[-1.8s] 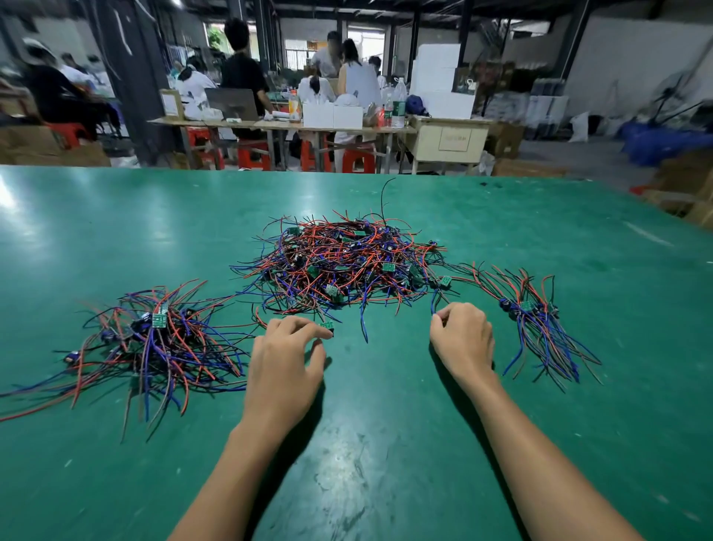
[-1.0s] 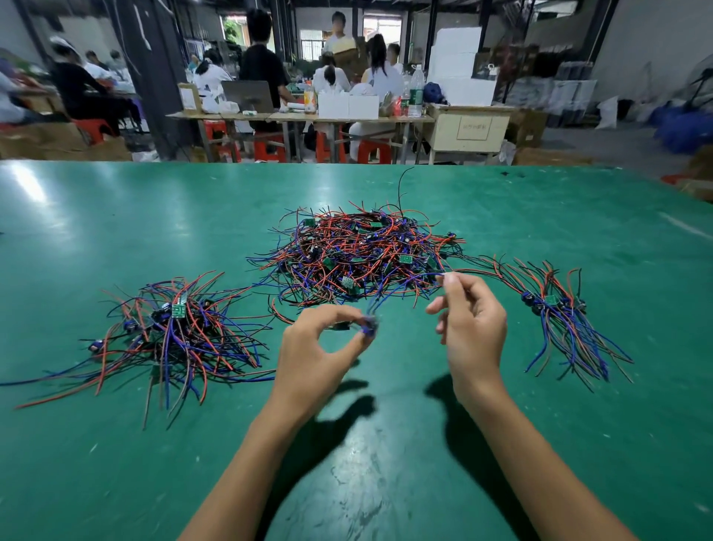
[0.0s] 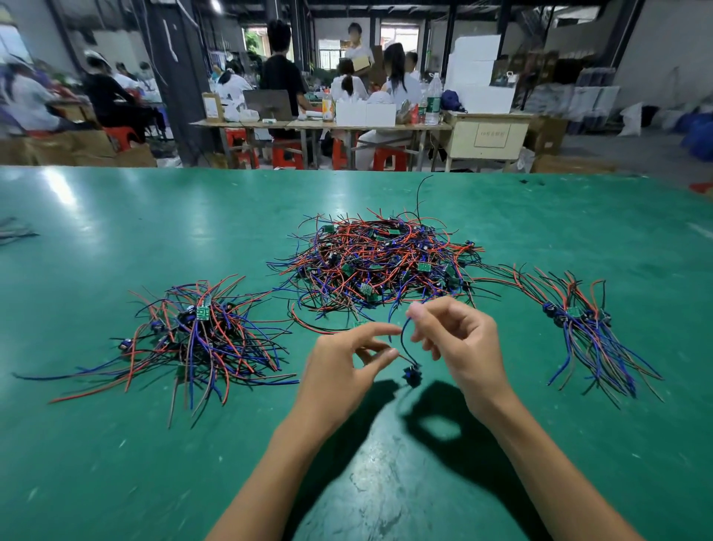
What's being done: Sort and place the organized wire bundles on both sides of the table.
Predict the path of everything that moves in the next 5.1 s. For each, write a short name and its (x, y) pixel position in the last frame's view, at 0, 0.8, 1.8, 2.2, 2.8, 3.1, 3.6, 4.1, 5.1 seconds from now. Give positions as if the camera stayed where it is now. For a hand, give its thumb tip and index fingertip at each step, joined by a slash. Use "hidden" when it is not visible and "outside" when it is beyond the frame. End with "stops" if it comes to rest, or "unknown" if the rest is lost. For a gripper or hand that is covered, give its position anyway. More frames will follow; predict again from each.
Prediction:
small circuit board with colored wires: (412, 375) (215, 314) hidden hidden hidden hidden hidden hidden hidden
small circuit board with colored wires: (361, 330) (361, 330) (300, 273) (189, 318) hidden hidden hidden hidden hidden
small circuit board with colored wires: hidden hidden hidden hidden (360, 348) (352, 332) (382, 322) (379, 321) (191, 324)
left hand: (399, 353)/(400, 334) (225, 308)/(214, 294) (280, 287)/(280, 274) (257, 328)/(221, 314) (373, 347)/(374, 319) (352, 326)/(347, 308) (370, 324)/(365, 303) (365, 319)/(360, 306) (206, 327)/(196, 298)
right hand: (414, 306)/(413, 323) (396, 328)/(389, 311) (400, 326)/(402, 316) (414, 326)/(415, 330) (363, 349)/(363, 351) (368, 346)/(361, 374) (406, 303)/(399, 316) (407, 301)/(398, 316) (377, 337)/(371, 335)

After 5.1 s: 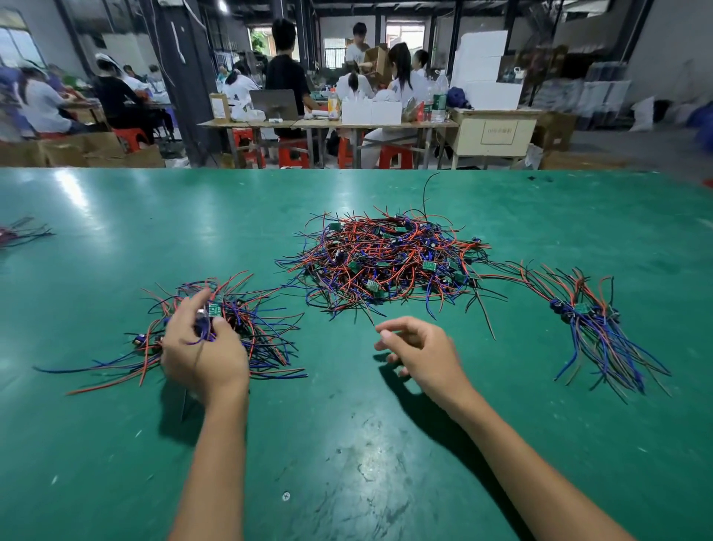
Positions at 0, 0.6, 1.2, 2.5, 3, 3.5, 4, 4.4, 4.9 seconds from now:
small circuit board with colored wires: hidden (378, 297) (359, 342) (398, 326) (399, 340) (389, 354) (390, 352) (395, 361) (395, 375)
left hand: (217, 322)/(207, 294) (307, 348)/(335, 285) (356, 331)/(372, 327) (385, 339)/(396, 334) (380, 331)/(394, 324) (383, 346)/(399, 333) (392, 339)/(400, 342) (396, 349)/(408, 348) (398, 356)/(407, 363)
right hand: (384, 333)/(378, 330) (385, 312)/(383, 316) (367, 338)/(360, 372) (406, 315)/(400, 311) (401, 316)/(389, 324) (411, 311)/(413, 298) (408, 328)/(391, 319) (392, 328)/(377, 334) (395, 334)/(377, 347)

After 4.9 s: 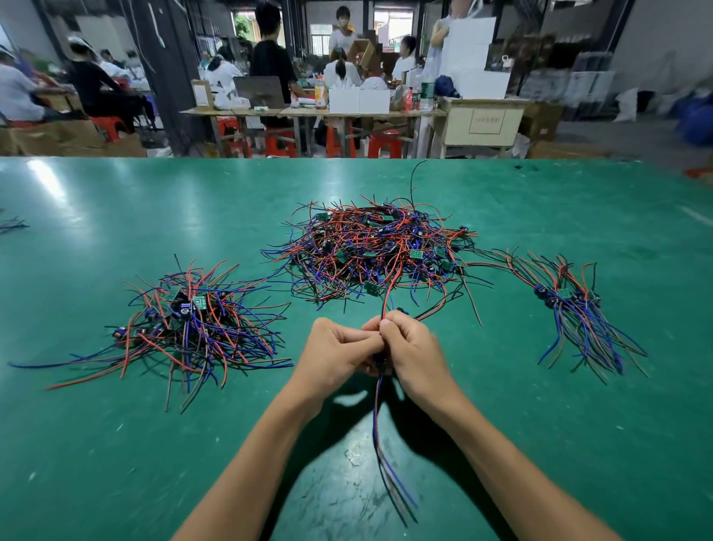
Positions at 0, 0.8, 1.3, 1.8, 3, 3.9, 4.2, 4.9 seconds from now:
small circuit board with colored wires: (381, 361) (379, 390) (354, 307) (397, 306) (386, 374) (372, 361) (392, 325) (394, 312)
left hand: (385, 342)/(393, 349) (397, 370)/(406, 377) (349, 295)/(351, 300) (368, 322)/(369, 298) (395, 359)/(407, 375) (385, 341)/(396, 353) (370, 342)/(372, 331) (363, 314)/(369, 331)
right hand: (382, 321)/(363, 334) (423, 297)/(405, 298) (368, 314)/(368, 315) (407, 285)/(392, 298) (403, 316)/(382, 321) (386, 306)/(373, 318) (425, 289)/(410, 292) (434, 279)/(421, 293)

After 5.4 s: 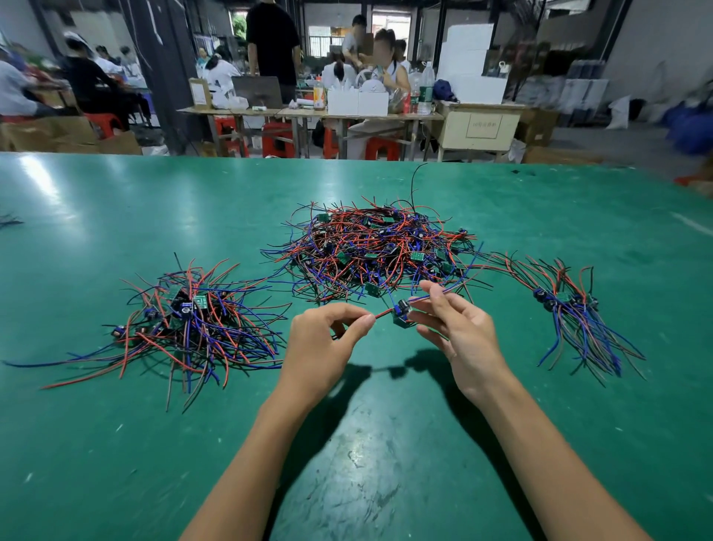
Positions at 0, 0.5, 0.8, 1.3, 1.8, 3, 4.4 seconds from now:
small circuit board with colored wires: (401, 313) (445, 282) (554, 262) (552, 297) hidden hidden hidden
small circuit board with colored wires: hidden (403, 318) (403, 318) (391, 329) (378, 319) (380, 325) (389, 314)
left hand: (372, 317)/(372, 324) (354, 310)/(355, 316) (348, 315)/(356, 317) (366, 326)/(373, 333) (373, 309)/(375, 308) (371, 312)/(380, 316) (380, 315)/(376, 308)
right hand: (429, 285)/(417, 284) (458, 274)/(451, 273) (549, 266)/(549, 268) (399, 331)/(401, 328) (396, 328)/(395, 323) (386, 331)/(379, 309) (397, 308)/(388, 304)

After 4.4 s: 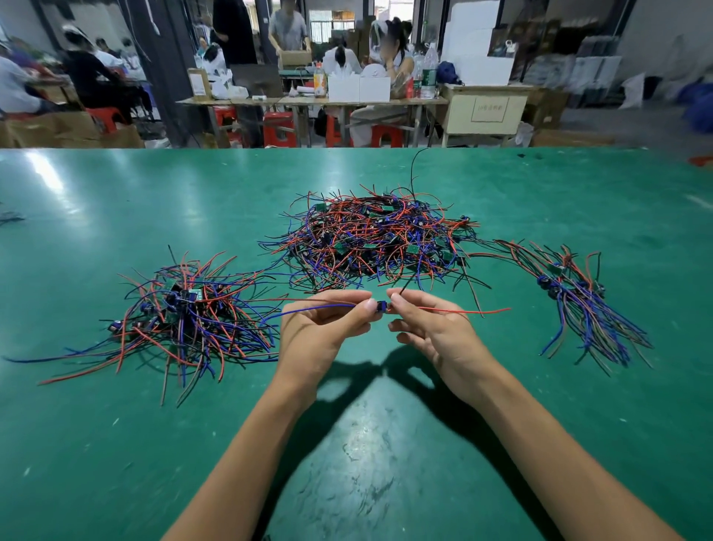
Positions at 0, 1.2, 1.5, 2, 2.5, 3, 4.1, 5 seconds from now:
small circuit board with colored wires: (382, 306) (387, 359) (383, 357) (383, 361) (389, 357) (395, 380) (399, 294) (388, 349)
left hand: (374, 306)/(370, 299) (394, 343)/(401, 333) (388, 334)/(400, 333) (393, 333)/(405, 340) (398, 334)/(407, 340) (414, 356)/(415, 364) (380, 301)/(376, 294) (391, 327)/(404, 329)
right hand: (391, 299)/(383, 295) (388, 314)/(384, 323) (389, 315)/(366, 318) (385, 315)/(369, 323) (402, 306)/(383, 312) (447, 294)/(433, 291) (412, 278)/(396, 280) (393, 310)/(378, 307)

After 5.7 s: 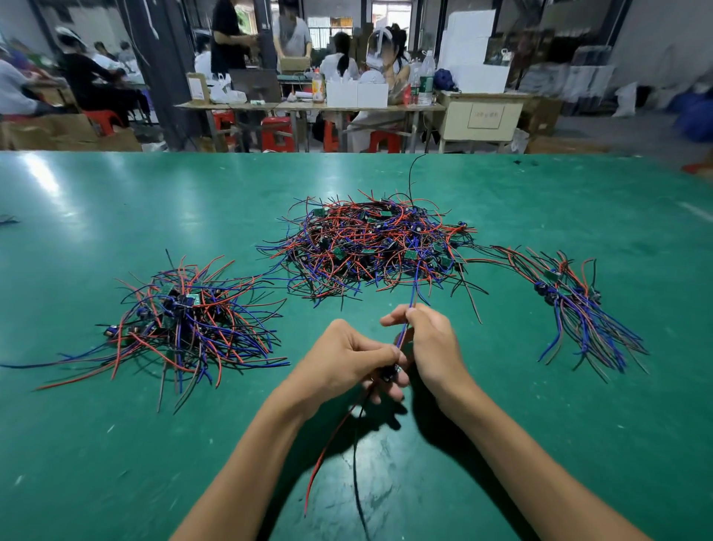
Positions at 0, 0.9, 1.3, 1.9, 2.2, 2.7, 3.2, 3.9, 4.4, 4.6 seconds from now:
small circuit board with colored wires: (388, 373) (400, 326) (423, 310) (558, 243) (545, 258) (524, 282) stops
small circuit board with colored wires: hidden hidden hidden hidden hidden (453, 285) (431, 319) (373, 346) (199, 306) hidden
small circuit board with red lead: hidden hidden hidden hidden hidden hidden hidden (427, 336) (411, 343) (419, 327)
left hand: (398, 352)/(403, 371) (376, 337)/(383, 333) (366, 321)/(371, 334) (339, 305)/(355, 304) (340, 313)/(357, 311) (351, 320)/(368, 320) (383, 331)/(394, 322) (386, 339)/(375, 332) (215, 302)/(182, 286) (342, 306)/(343, 282)
right hand: (409, 313)/(391, 320) (416, 292)/(403, 296) (445, 282)/(435, 280) (570, 248)/(562, 244) (508, 274)/(511, 266) (448, 306)/(454, 328) (414, 322)/(404, 307) (396, 332)/(387, 309) (378, 343)/(385, 344) (386, 326)/(388, 330)

